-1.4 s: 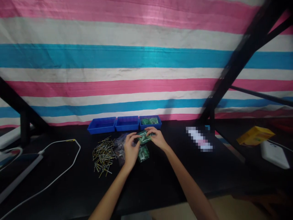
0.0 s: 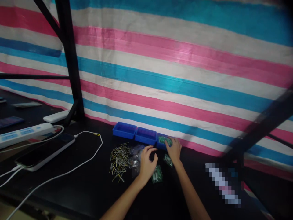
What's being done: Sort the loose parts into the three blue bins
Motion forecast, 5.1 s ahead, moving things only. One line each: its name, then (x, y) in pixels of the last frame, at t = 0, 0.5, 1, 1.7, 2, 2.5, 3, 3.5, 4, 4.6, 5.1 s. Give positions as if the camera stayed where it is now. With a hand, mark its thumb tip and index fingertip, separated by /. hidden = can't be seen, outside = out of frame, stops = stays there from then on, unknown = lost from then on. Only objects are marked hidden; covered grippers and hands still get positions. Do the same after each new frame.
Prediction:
bagged green circuit board: (168, 160) (167, 161) (167, 156) (166, 157) (165, 155) (175, 141) (173, 142) hidden hidden hidden hidden
bagged green circuit board: (157, 174) (157, 174) (157, 174) (157, 174) (157, 174) (157, 174) (157, 174) (157, 174) (155, 175) (162, 161) (163, 157)
left hand: (155, 154)/(158, 150) (158, 155)/(161, 154) (164, 158)/(162, 153) (162, 158)/(162, 154) (160, 155)/(161, 154) (158, 155)/(160, 151) (161, 157)/(164, 154) (157, 154)/(160, 152) (156, 155)/(159, 156) (158, 159)/(157, 161) (161, 157)/(158, 151)
right hand: (167, 142)/(168, 138) (162, 160)/(168, 155) (165, 156)/(165, 152) (165, 159)/(166, 157) (165, 156)/(164, 154) (179, 142)/(177, 140) (178, 144)/(178, 138) (165, 152)/(165, 145) (156, 178)/(155, 167) (165, 160)/(166, 156) (165, 154)/(164, 147)

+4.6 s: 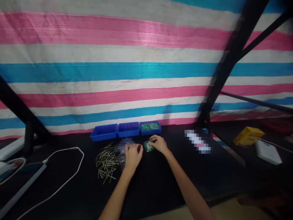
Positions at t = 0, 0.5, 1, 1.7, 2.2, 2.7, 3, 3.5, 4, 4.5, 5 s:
bagged green circuit board: (148, 146) (146, 143) (142, 142) (151, 136) (144, 127) (145, 128) (146, 127) hidden hidden hidden hidden
bagged green circuit board: hidden hidden hidden (148, 146) (148, 146) (148, 146) (148, 146) (150, 145) (148, 144) (140, 141) (149, 133)
left hand: (142, 147)/(143, 148) (144, 144)/(140, 140) (141, 143)/(140, 141) (139, 143)/(140, 141) (138, 145)/(142, 143) (141, 146)/(143, 143) (141, 145)/(143, 143) (143, 146)/(145, 146) (142, 145)/(144, 143) (140, 142)/(139, 141) (133, 142)/(133, 138)
right hand: (149, 144)/(150, 140) (146, 139)/(145, 134) (144, 143)/(142, 140) (153, 133)/(153, 131) (146, 123)/(143, 123) (147, 127)/(145, 125) (150, 130)/(149, 128) (147, 147)/(150, 142) (146, 143)/(149, 142) (143, 143)/(142, 140) (149, 133)/(151, 131)

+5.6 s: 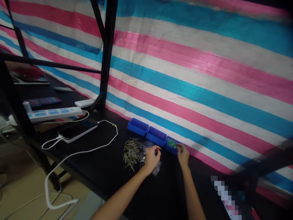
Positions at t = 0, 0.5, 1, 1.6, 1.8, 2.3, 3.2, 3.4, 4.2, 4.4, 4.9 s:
small clear bag of parts: hidden hidden hidden (158, 150) (165, 150) (165, 149) (161, 134) stops
small clear bag of parts: hidden hidden hidden hidden hidden hidden (160, 150) (160, 152) (162, 149) (159, 144) (158, 142)
left hand: (158, 151)/(162, 149) (154, 151)/(153, 144) (155, 152)/(155, 146) (158, 149)/(160, 147) (164, 149)/(164, 144) (165, 151)/(165, 150) (158, 151)/(159, 146) (157, 150)/(158, 149) (162, 145)/(161, 144) (159, 141)/(158, 142) (157, 139)/(158, 141)
right hand: (179, 147)/(177, 144) (172, 149)/(176, 143) (161, 154)/(162, 152) (166, 151)/(165, 149) (164, 151)/(163, 146) (168, 151)/(166, 152) (165, 152)/(163, 151) (165, 153)/(163, 151) (164, 152)/(163, 149) (161, 155)/(161, 151) (163, 154)/(162, 151)

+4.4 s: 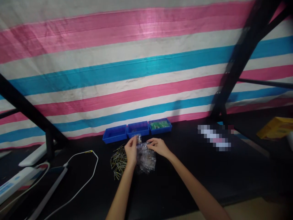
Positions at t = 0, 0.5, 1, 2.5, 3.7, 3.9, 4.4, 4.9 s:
small clear bag of parts: (138, 140) (136, 140) (145, 140) (137, 136) (136, 130) hidden hidden hidden
small clear bag of parts: hidden hidden hidden hidden (144, 145) (144, 143) (132, 133) (138, 129)
left hand: (137, 137)/(139, 137) (134, 137)/(139, 136) (145, 139)/(147, 136) (140, 137)/(139, 132) (143, 143)/(144, 142) (143, 142)/(144, 143) (132, 134)/(133, 134) (139, 137)/(138, 133)
right hand: (148, 146)/(147, 143) (150, 144)/(148, 141) (147, 143)/(146, 138) (150, 144)/(150, 141) (149, 142)/(149, 142) (148, 141)/(149, 140) (150, 140)/(149, 138) (150, 144)/(149, 143)

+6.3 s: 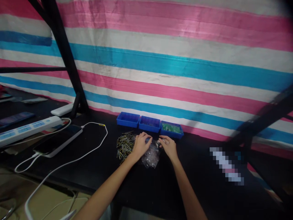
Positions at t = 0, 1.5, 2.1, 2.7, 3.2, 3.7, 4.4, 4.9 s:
small clear bag of parts: (155, 144) (149, 130) (153, 123) hidden hidden hidden hidden hidden
small clear bag of parts: hidden hidden hidden (159, 143) (160, 137) (153, 138) (157, 136) (149, 125)
left hand: (151, 138)/(152, 138) (149, 132)/(147, 133) (149, 127)/(150, 123) (151, 142)/(152, 141) (150, 139)/(149, 141) (153, 140)/(154, 138) (150, 138)/(148, 141) (149, 143)/(146, 142)
right hand: (160, 139)/(159, 137) (158, 137)/(157, 134) (155, 144)/(155, 141) (157, 146)/(159, 140) (160, 137)/(161, 133) (156, 139)/(155, 139) (160, 135)/(159, 134) (150, 123)/(151, 122)

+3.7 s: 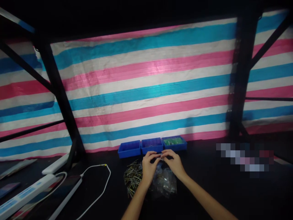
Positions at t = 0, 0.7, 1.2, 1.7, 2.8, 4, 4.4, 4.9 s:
small clear bag of parts: (160, 156) (164, 154) (152, 146) (152, 144) hidden hidden hidden hidden
small clear bag of parts: hidden hidden hidden (159, 167) (157, 158) (160, 157) stops
left hand: (161, 158)/(161, 156) (157, 157)/(157, 162) (158, 164)/(155, 165) (159, 167)/(157, 165) (159, 160)/(157, 152) (159, 158)/(158, 156) (159, 158)/(158, 155) (157, 156)/(156, 155)
right hand: (163, 156)/(162, 157) (166, 151)/(165, 151) (152, 143)/(152, 141) (164, 156)/(162, 154) (162, 158)/(161, 155) (162, 159)/(161, 158) stops

